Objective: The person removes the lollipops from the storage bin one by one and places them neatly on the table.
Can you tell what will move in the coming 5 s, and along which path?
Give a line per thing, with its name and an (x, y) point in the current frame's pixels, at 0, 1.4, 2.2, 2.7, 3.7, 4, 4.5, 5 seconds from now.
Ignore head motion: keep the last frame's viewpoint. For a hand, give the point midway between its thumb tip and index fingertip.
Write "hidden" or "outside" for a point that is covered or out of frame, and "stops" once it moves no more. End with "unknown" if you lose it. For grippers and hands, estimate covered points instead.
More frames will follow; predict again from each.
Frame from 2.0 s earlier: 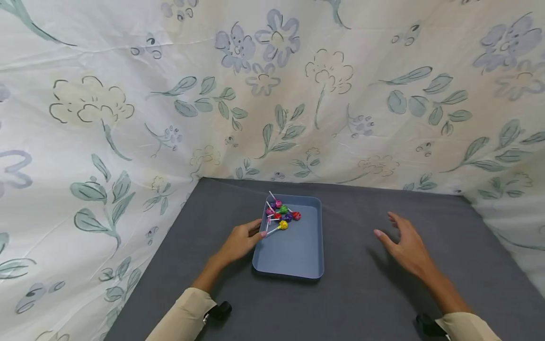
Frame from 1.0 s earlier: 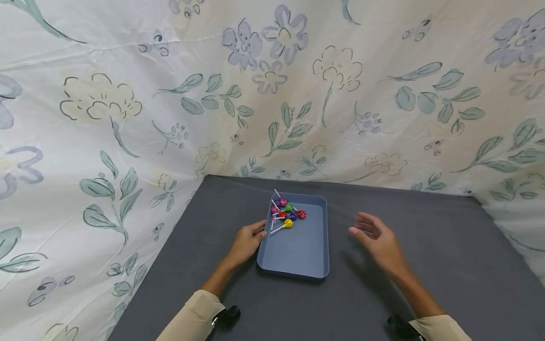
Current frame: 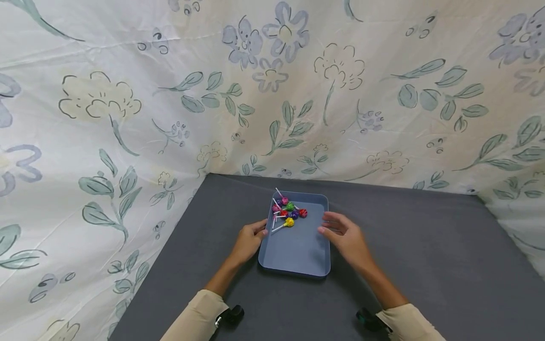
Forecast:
right hand: (323, 222) (301, 218) (295, 217) (292, 218) (289, 223) (290, 224) (294, 222) (300, 217)

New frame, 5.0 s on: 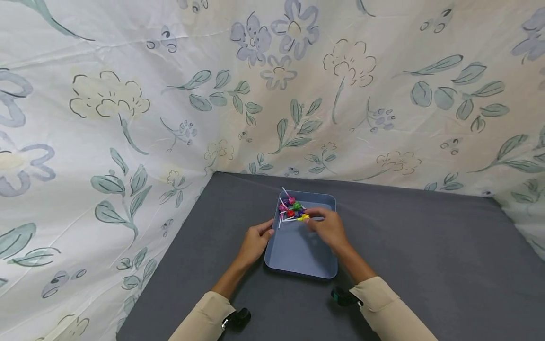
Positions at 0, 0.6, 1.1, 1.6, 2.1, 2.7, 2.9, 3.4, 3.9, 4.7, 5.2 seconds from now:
yellow lollipop: (305, 218) (320, 219) (332, 221) (347, 222) (358, 225) (368, 228) (372, 231) (383, 231) (387, 232) (391, 234) (392, 232)
right hand: (307, 217) (321, 217) (334, 219) (348, 221) (359, 224) (369, 227) (373, 229) (384, 230) (389, 233) stops

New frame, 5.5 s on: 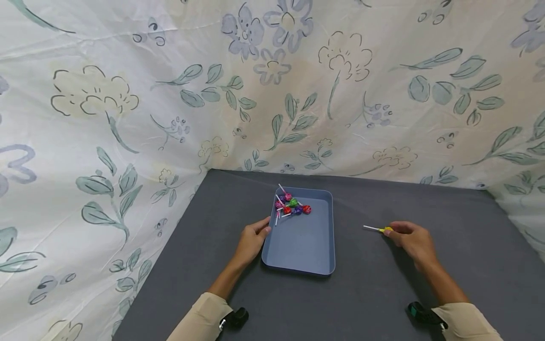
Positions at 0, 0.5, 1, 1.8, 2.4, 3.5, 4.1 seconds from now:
right hand: (390, 229) (391, 225) (382, 222) (362, 222) (347, 223) (328, 218) (322, 211)

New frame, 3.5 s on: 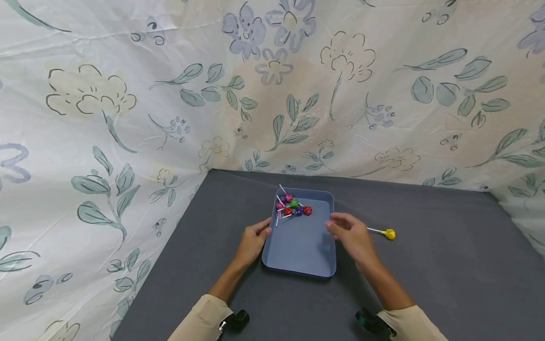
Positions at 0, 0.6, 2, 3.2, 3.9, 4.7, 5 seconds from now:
right hand: (329, 219) (323, 213) (319, 207) (311, 206) stops

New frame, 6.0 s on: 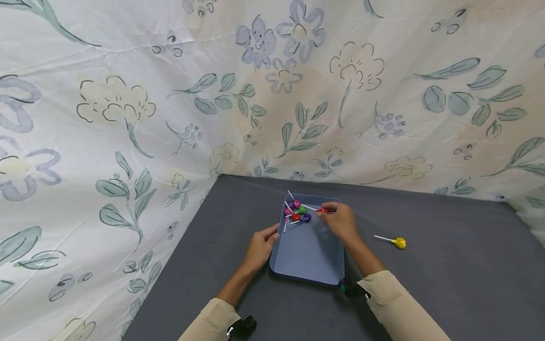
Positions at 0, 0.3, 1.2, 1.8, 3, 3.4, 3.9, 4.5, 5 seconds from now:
red lollipop: (323, 211) (326, 212) (343, 223) (356, 232) (383, 247) (390, 250) (400, 252) (404, 258) (404, 259)
right hand: (323, 210) (326, 211) (342, 223) (356, 231) (382, 246) (390, 249) (400, 251) (406, 257) (404, 256)

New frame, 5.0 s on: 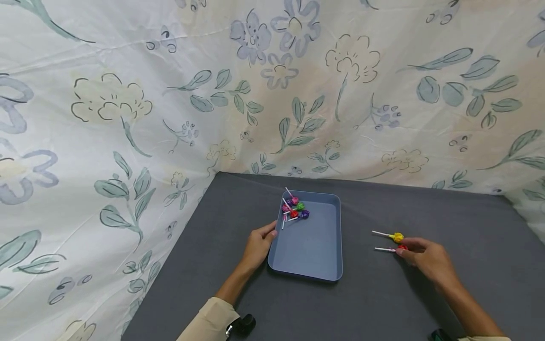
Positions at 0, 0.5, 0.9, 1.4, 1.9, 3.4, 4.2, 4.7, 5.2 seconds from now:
right hand: (402, 246) (403, 239) (394, 236) (376, 232) (358, 231) (334, 220) (325, 218) (321, 216) (317, 213)

